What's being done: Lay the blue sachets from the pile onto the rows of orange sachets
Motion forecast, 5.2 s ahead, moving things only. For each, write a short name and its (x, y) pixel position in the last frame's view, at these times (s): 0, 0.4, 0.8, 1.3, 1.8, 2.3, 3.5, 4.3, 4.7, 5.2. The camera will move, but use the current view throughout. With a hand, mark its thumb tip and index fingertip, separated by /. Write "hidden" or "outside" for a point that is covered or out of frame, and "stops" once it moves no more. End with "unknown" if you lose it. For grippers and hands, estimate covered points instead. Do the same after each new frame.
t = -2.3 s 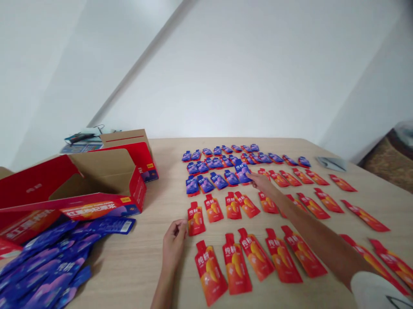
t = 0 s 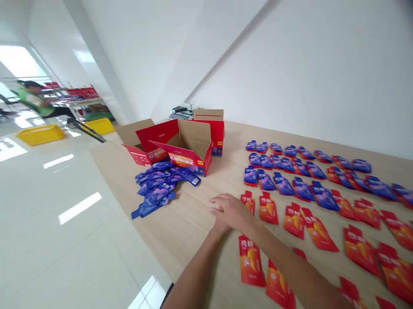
blue sachet: (189, 177) (189, 177) (188, 174) (201, 174) (345, 185) (346, 200) (343, 200) stops
blue sachet: hidden hidden hidden hidden hidden hidden hidden (176, 173) (176, 174) (186, 169)
right hand: (213, 207)/(209, 201) (186, 186)/(186, 176) (191, 180)/(188, 176) (210, 178)/(206, 170) (354, 191)/(353, 188) (356, 200)/(354, 199) (360, 196)/(360, 199) (187, 186)/(181, 177) (181, 177)/(179, 170) (190, 168)/(188, 168)

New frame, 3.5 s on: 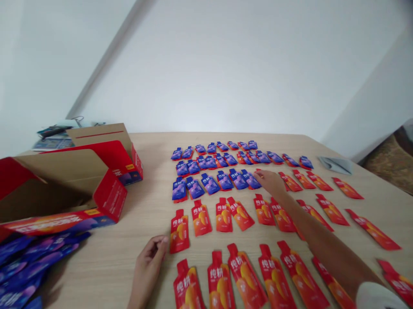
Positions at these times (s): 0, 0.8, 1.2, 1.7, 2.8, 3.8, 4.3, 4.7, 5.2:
blue sachet: hidden (27, 271) (42, 263) (49, 254) (175, 247) (264, 177) stops
left hand: (168, 240)/(167, 241) (170, 250)/(171, 253) (162, 257)/(174, 253) unknown
right hand: (255, 175)/(256, 176) (65, 278)/(49, 268) (59, 260)/(53, 249) (58, 246)/(59, 244) (176, 244)/(173, 246) (266, 175)/(269, 182) (266, 177)/(266, 181) (265, 177)/(268, 178) (226, 207)/(222, 201)

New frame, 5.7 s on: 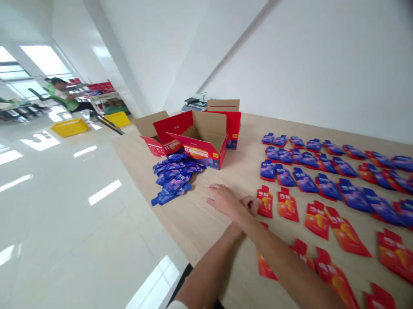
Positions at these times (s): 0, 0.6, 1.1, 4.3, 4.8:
blue sachet: (183, 188) (181, 192) (207, 188) outside outside
right hand: (208, 200)/(206, 190) (187, 188)/(189, 188) (215, 182)/(217, 186) outside outside

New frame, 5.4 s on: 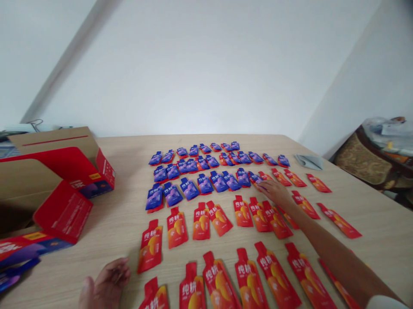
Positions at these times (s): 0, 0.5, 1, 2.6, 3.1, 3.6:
blue sachet: hidden outside outside (99, 269) (111, 265) (114, 267)
left hand: (92, 272)/(120, 264) (125, 263)/(131, 271) (129, 271)/(134, 279) (131, 289)/(128, 272) (119, 278)/(131, 258) (119, 277)/(137, 262)
right hand: (260, 188)/(257, 186) (235, 217)/(229, 205) outside (84, 302)/(89, 268) (135, 272)/(140, 262) (135, 302)/(141, 279)

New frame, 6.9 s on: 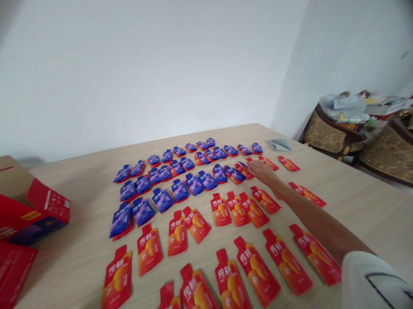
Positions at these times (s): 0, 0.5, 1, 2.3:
right hand: (251, 170)/(249, 170) (246, 178)/(246, 179) (239, 201)/(239, 201) outside

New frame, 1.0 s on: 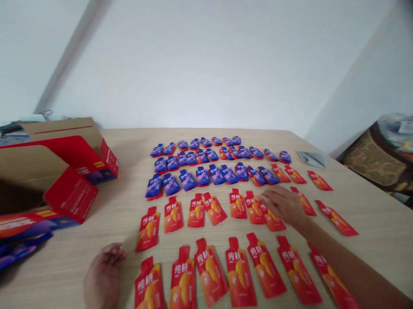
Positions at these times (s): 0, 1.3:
left hand: (108, 248)/(117, 250) (119, 238)/(124, 247)
right hand: (262, 198)/(261, 198) outside

